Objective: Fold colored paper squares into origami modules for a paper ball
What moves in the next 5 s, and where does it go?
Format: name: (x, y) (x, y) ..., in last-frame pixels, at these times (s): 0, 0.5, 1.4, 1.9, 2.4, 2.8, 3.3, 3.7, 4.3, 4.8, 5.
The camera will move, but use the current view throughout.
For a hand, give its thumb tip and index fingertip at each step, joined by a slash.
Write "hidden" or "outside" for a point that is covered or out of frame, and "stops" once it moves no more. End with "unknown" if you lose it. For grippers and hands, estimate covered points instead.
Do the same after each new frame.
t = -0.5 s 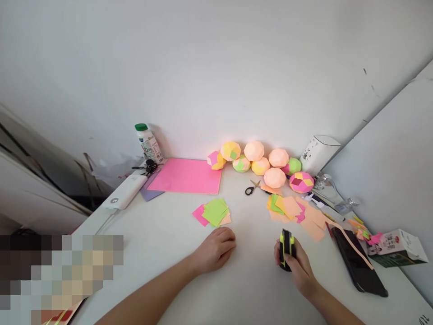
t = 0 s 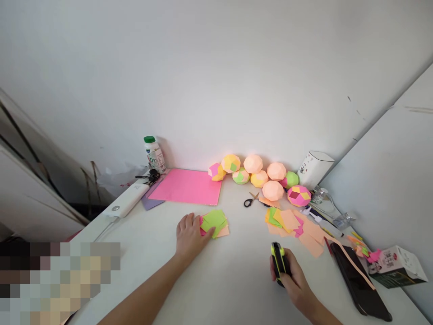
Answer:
black and yellow utility knife: (279, 262) (271, 254) (239, 207) stops
stack of green, pink and peach paper squares: (214, 223) (229, 246) (233, 252) (231, 257) (231, 257) (231, 260) (233, 258) (233, 258) (231, 238) (230, 242) (230, 243)
left hand: (210, 225)/(199, 217) (224, 251)/(222, 228) (232, 257)/(224, 229) (232, 266)/(225, 233) (230, 271)/(230, 233) (229, 269)/(234, 237) (231, 261)/(223, 232) (229, 257)/(232, 250) (220, 242)/(222, 238) (224, 248)/(229, 239) (223, 244)/(228, 243)
right hand: (278, 270)/(273, 262) (270, 263)/(266, 242) (233, 239)/(232, 226) (231, 265)/(231, 238) (231, 265)/(230, 242) (232, 265)/(231, 246) (233, 260)/(234, 249) (232, 254)/(236, 249) (235, 244)/(237, 230) stops

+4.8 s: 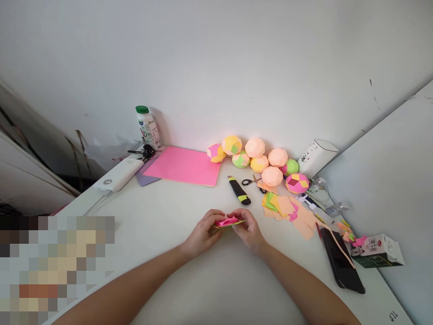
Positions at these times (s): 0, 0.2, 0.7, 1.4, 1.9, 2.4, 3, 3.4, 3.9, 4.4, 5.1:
left hand: (222, 228)/(228, 220) (221, 224)/(226, 224) (223, 230)/(225, 215) (221, 231)/(229, 219) (222, 232)/(228, 213) (222, 230)/(227, 211) (220, 228)/(226, 212) (218, 227)/(226, 212) (220, 226)/(224, 212) (222, 234)/(229, 214) (221, 232)/(230, 219)
right hand: (233, 224)/(234, 215) (232, 224)/(233, 213) (232, 228)/(233, 210) (233, 225)/(230, 212) (233, 222)/(234, 208) (233, 223)/(232, 209) (232, 225)/(228, 215) (232, 227)/(229, 222) (233, 224)/(229, 214) (231, 232)/(225, 218) (237, 224)/(231, 224)

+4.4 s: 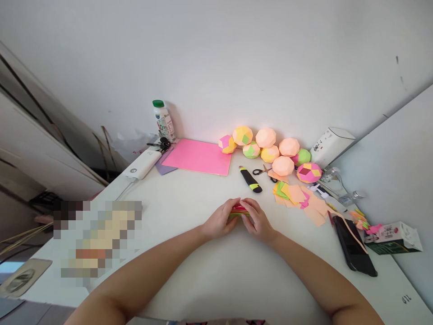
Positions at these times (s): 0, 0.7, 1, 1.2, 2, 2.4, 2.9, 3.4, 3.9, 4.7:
right hand: (245, 216)/(239, 202) (250, 209)/(245, 209) (254, 204)/(248, 206) (253, 207)/(245, 202) (244, 215)/(238, 203) (246, 213)/(237, 205) (246, 214)/(236, 208) stops

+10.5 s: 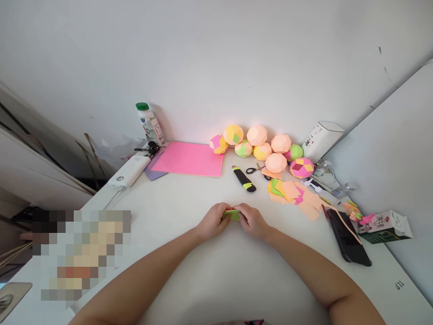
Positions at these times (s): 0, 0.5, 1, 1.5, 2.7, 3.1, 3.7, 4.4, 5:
stack of green, pink and peach paper squares: (232, 214) (233, 214) (232, 214) (233, 214) (232, 215) (232, 214) (230, 214) (226, 221) (220, 210)
right hand: (240, 215)/(230, 210) (241, 214)/(230, 210) (240, 215)/(231, 210) (240, 215)/(231, 211) (241, 215)/(231, 211) (240, 215)/(231, 212) (234, 216)/(233, 215) (225, 230)/(223, 210) (268, 195)/(270, 184)

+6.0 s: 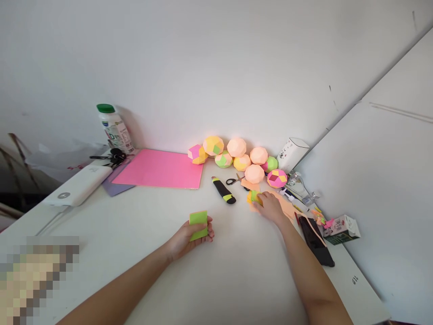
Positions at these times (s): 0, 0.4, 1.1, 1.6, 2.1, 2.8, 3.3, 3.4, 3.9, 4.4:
stack of green, pink and peach paper squares: (198, 225) (198, 225) (199, 226) (199, 226) (198, 225) (201, 228) (199, 226) (197, 223) (201, 228) (206, 237)
bunch of green paper squares: (254, 197) (256, 195) (256, 196) (257, 196) (254, 193) (228, 212) (213, 267) (222, 249) (221, 223) (209, 233)
peach paper square: hidden hidden hidden hidden (262, 213) (215, 242) (215, 242) (215, 242) (215, 242) hidden
yellow paper square: (251, 201) (251, 201) (251, 201) (253, 201) (238, 208) (238, 211) stops
left hand: (209, 224)/(211, 220) (209, 224)/(211, 221) (209, 224)/(211, 221) (209, 224)/(211, 222) (209, 225)/(211, 221) (216, 237)/(213, 229) (215, 228)/(213, 225) (213, 225)/(211, 223) (215, 235)/(217, 223) (217, 232)/(226, 223)
right hand: (254, 201)/(257, 200) (260, 197)/(260, 194) (261, 203)/(260, 197) (264, 201)/(261, 200) (259, 198)/(260, 197) (231, 217)/(235, 216) (224, 262)/(224, 253) (230, 250)/(228, 243) (226, 227)/(225, 223) (214, 235)/(217, 239)

